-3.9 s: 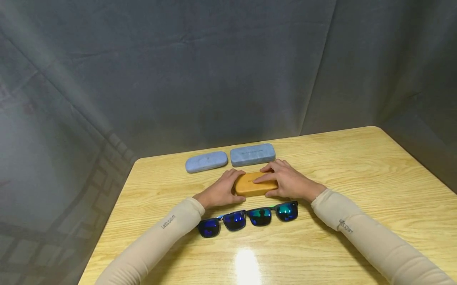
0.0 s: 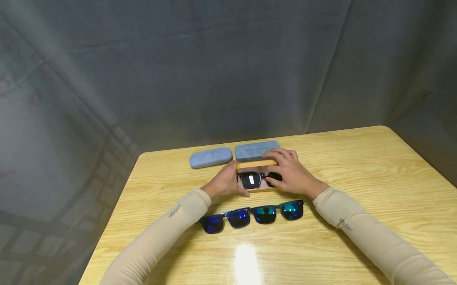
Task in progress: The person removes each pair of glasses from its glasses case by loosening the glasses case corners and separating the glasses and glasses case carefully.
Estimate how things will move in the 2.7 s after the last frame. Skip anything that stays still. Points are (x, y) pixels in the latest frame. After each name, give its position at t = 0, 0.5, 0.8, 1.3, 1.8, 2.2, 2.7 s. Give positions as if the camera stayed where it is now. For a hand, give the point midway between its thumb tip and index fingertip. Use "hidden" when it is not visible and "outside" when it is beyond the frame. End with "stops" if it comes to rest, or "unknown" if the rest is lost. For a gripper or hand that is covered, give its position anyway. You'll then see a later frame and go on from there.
black sunglasses with dark lenses: (261, 179) (261, 179) (263, 178) (265, 175) (270, 175) (272, 186) (272, 191)
right hand: (270, 179) (267, 177) (269, 177) (271, 175) (276, 174) (277, 185) (275, 190)

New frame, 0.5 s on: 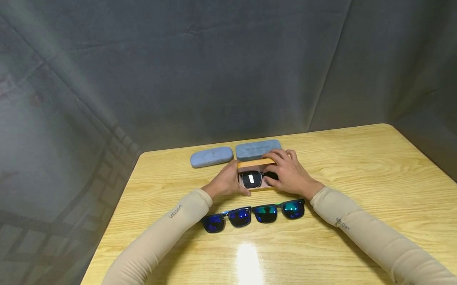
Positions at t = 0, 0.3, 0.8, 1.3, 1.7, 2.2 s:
black sunglasses with dark lenses: (261, 178) (263, 178) (265, 174) (271, 175) (272, 185) (272, 191)
right hand: (268, 176) (270, 176) (272, 174) (277, 173) (278, 184) (276, 190)

